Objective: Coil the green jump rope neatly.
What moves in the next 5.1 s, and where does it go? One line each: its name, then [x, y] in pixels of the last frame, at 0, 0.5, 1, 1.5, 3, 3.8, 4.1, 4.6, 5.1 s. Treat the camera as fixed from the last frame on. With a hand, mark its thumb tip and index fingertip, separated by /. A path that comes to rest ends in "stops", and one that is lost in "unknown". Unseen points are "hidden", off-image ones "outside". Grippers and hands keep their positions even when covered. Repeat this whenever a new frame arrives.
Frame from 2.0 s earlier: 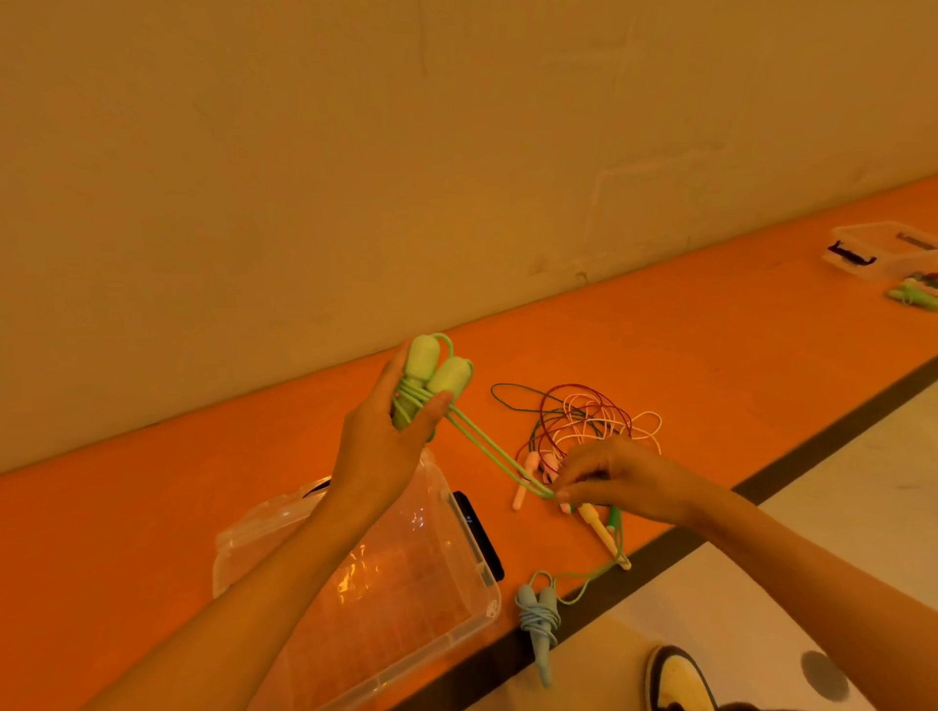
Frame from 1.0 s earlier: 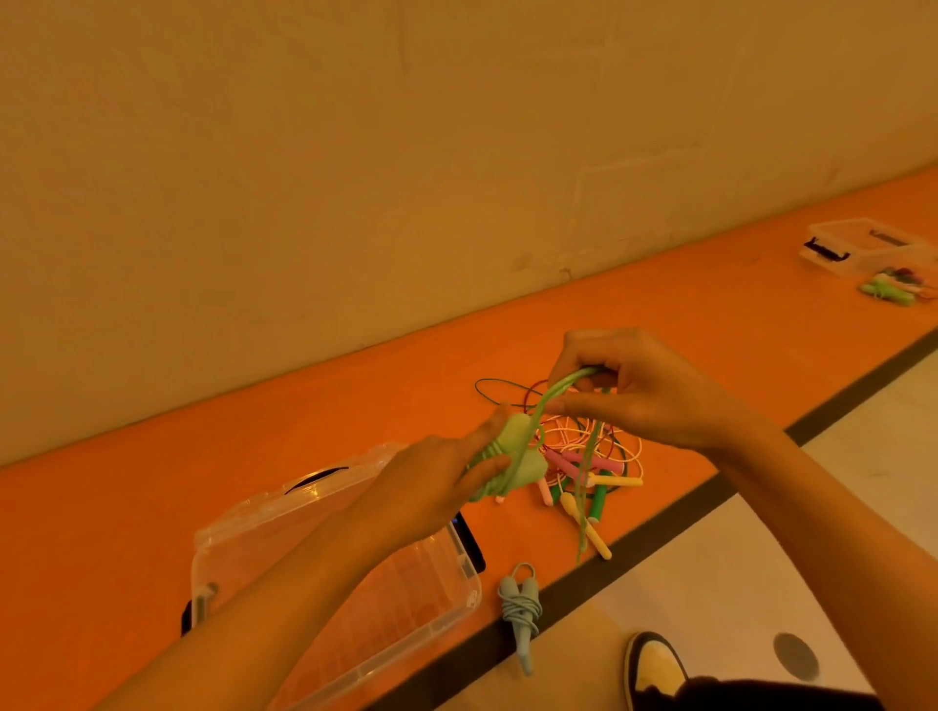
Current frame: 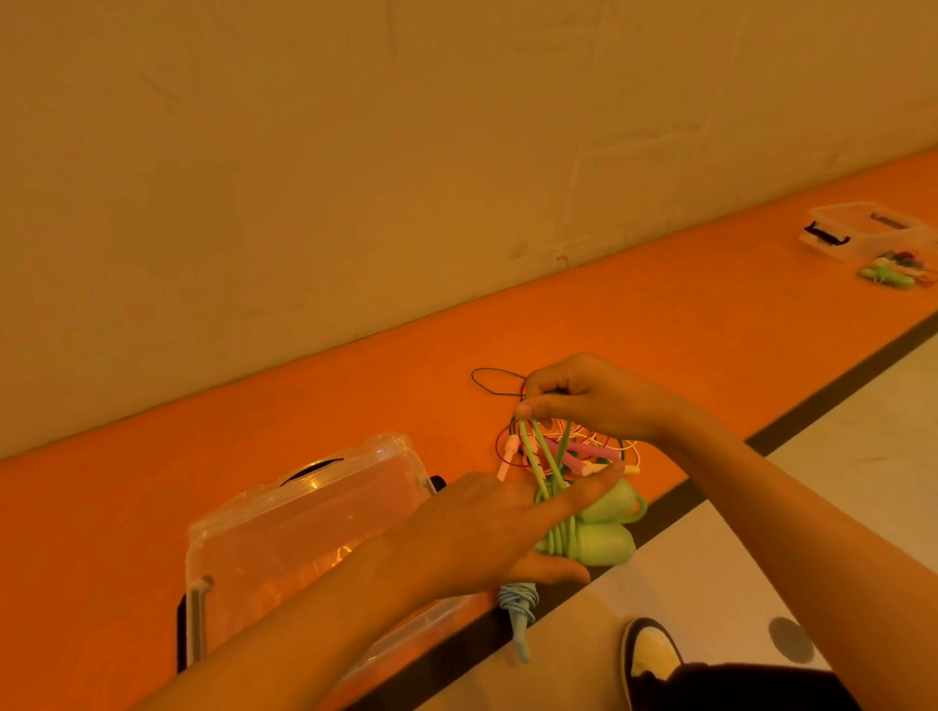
light green jump rope: [569, 531] [532, 514] [494, 481] [526, 519] [434, 417] [520, 479] [487, 465] [561, 560] [520, 504]
left hand: [597, 572]/[624, 456] [548, 546]/[582, 447] [503, 515]/[532, 414] [535, 547]/[573, 455] [451, 421]/[441, 360] [533, 506]/[549, 409] [500, 492]/[524, 406] [573, 585]/[627, 512] [531, 528]/[562, 430]
right hand: [513, 406]/[543, 422] [568, 421]/[569, 427] [614, 377]/[608, 387] [585, 392]/[581, 398] [488, 411]/[485, 405] [559, 403]/[569, 410] [611, 382]/[607, 395] [539, 346]/[538, 353] [576, 400]/[568, 406]

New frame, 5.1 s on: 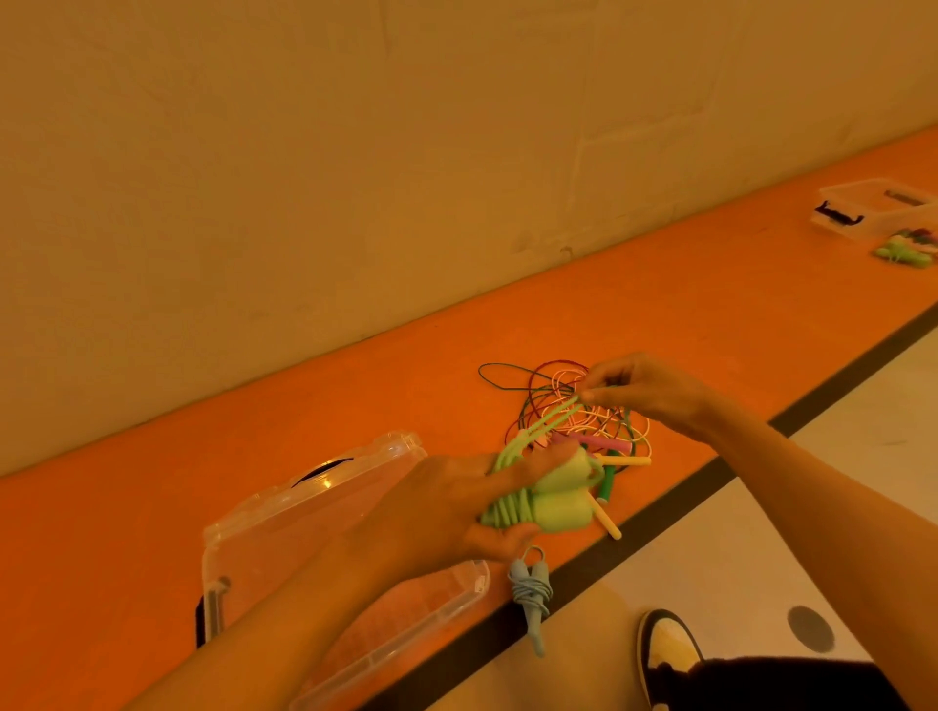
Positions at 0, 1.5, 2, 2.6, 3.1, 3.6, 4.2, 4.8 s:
light green jump rope: [528, 500] [477, 439] [517, 468] [538, 518] [550, 533] [491, 489] [522, 513] [463, 456]
left hand: [538, 525]/[567, 425] [479, 455]/[493, 379] [545, 499]/[521, 382] [547, 538]/[589, 464] [566, 576]/[607, 477] [510, 523]/[532, 421] [535, 551]/[570, 456] [486, 489]/[471, 381]
right hand: [582, 393]/[574, 400] [483, 426]/[480, 434] [533, 412]/[564, 411] [575, 377]/[580, 387] [537, 374]/[541, 380] [593, 388]/[585, 398] [560, 369]/[560, 375] [563, 411]/[556, 424]

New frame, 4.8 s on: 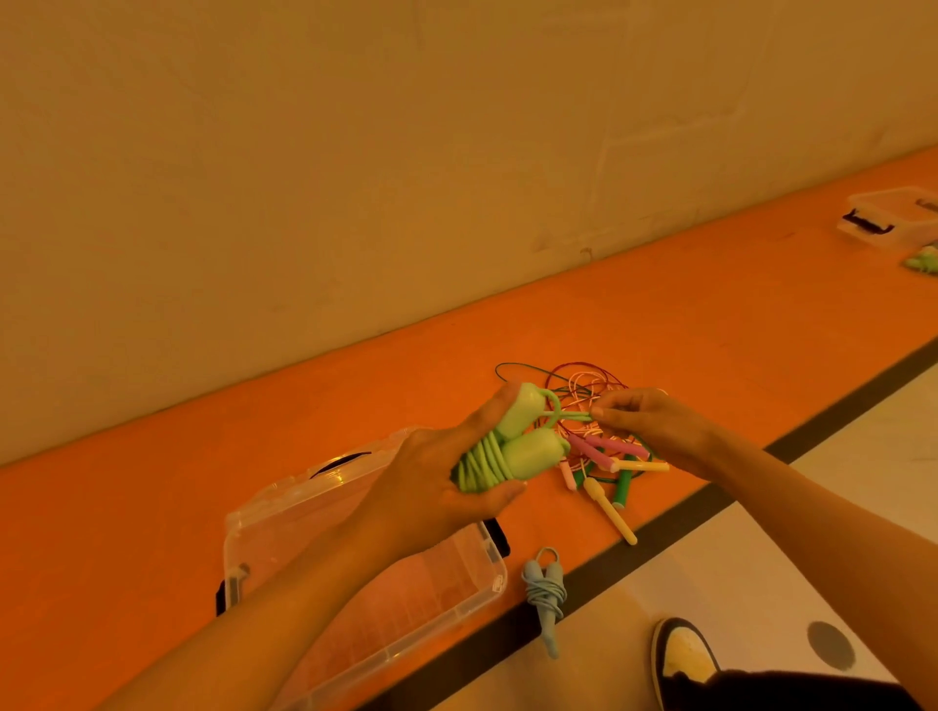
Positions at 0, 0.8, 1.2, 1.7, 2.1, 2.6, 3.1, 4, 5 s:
light green jump rope: [494, 454] [440, 407] [527, 471] [542, 480] [556, 492] [573, 514] [558, 506] [586, 531] [516, 460]
left hand: [522, 489]/[511, 380] [474, 406]/[438, 342] [550, 481]/[550, 419] [560, 502]/[571, 409] [574, 530]/[571, 408] [592, 548]/[631, 462] [575, 538]/[595, 430] [609, 598]/[652, 485] [542, 493]/[544, 392]
right hand: [592, 414]/[584, 426] [494, 505]/[508, 497] [534, 432]/[549, 426] [594, 425]/[590, 418] [576, 416]/[577, 409] [562, 427]/[564, 425] [562, 422]/[563, 421] [567, 411]/[572, 412] [606, 370]/[588, 361]

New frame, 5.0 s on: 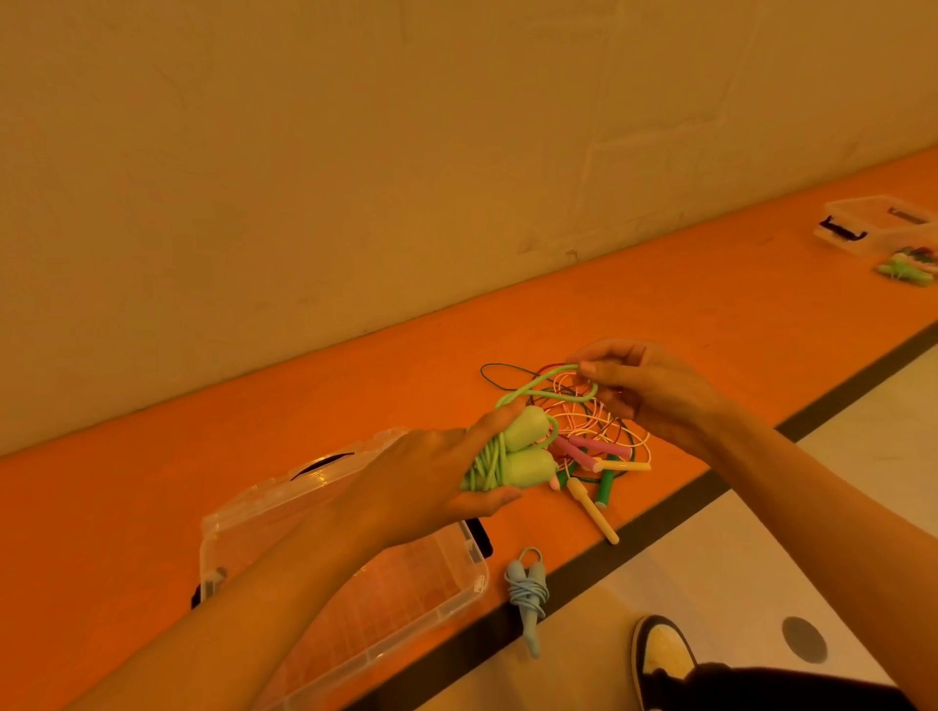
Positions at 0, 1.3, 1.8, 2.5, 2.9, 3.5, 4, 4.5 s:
light green jump rope: [495, 459] [478, 431] [477, 434] [475, 436] [476, 428] [487, 432] [505, 419] [493, 413]
left hand: [521, 492]/[523, 391] [510, 460]/[501, 364] [509, 465]/[500, 367] [503, 463]/[492, 367] [505, 454]/[486, 362] [520, 456]/[497, 363] [543, 441]/[514, 347] [528, 428]/[496, 352]
right hand: [585, 370]/[568, 361] [533, 393]/[518, 346] [533, 390]/[515, 363] [516, 415]/[519, 393] [513, 404]/[524, 360] [524, 400]/[542, 330] [552, 373]/[567, 328] [554, 371]/[559, 342]

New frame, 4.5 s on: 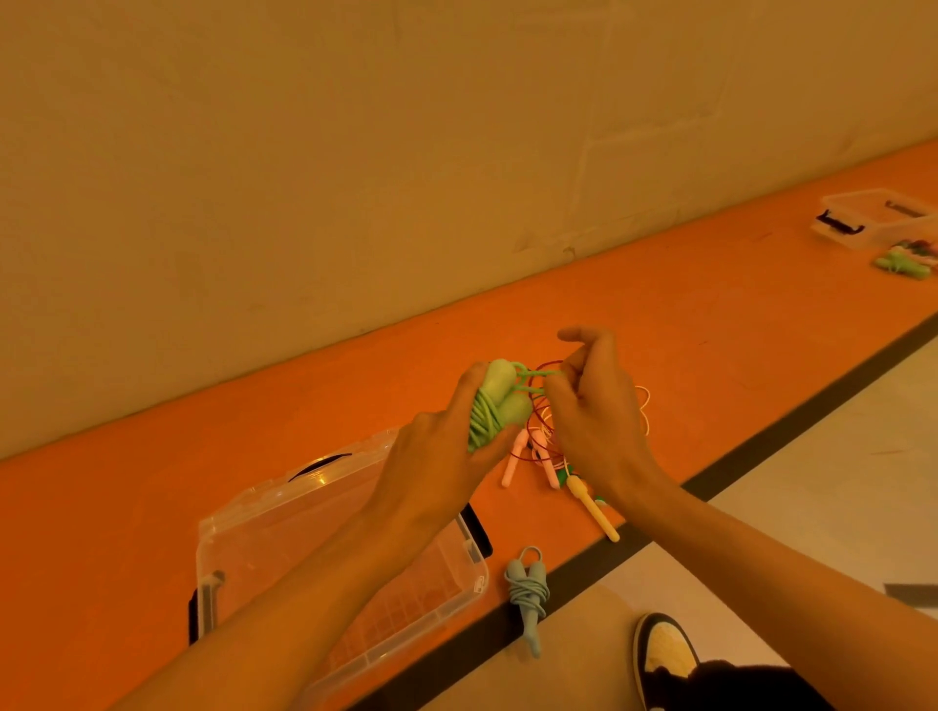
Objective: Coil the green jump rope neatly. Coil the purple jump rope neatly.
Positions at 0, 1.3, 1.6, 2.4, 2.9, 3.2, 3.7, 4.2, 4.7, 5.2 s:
light green jump rope: [490, 412] [478, 407] [516, 428] [599, 536] [593, 589] [583, 600] [574, 609] stops
left hand: [526, 427]/[493, 351] [515, 415]/[478, 344] [511, 427]/[495, 374] [597, 552]/[575, 493] [601, 614]/[573, 546] [592, 620]/[563, 563] [579, 630]/[554, 579] [572, 562]/[543, 536] [576, 494]/[547, 463] [574, 440]/[551, 433]
right hand: [551, 368]/[556, 339] [564, 371]/[561, 346] [541, 442]/[541, 392] [612, 554]/[620, 499] [597, 595]/[610, 556] [585, 599]/[601, 569] [576, 603]/[592, 582] [590, 559]/[602, 538] [609, 482]/[616, 458] [602, 439]/[606, 421]

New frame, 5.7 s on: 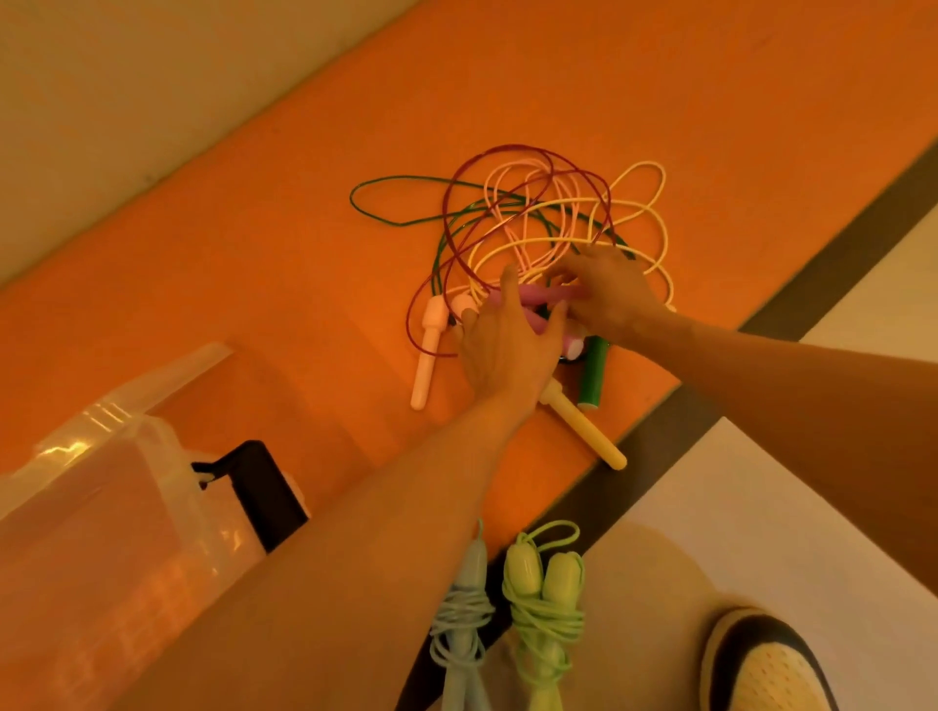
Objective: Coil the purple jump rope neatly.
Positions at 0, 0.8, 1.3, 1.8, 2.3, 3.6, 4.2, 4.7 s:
purple jump rope: [536, 305] [515, 283] [339, 358] hidden hidden hidden hidden hidden
left hand: [562, 300]/[510, 262] [523, 320]/[463, 260] unknown

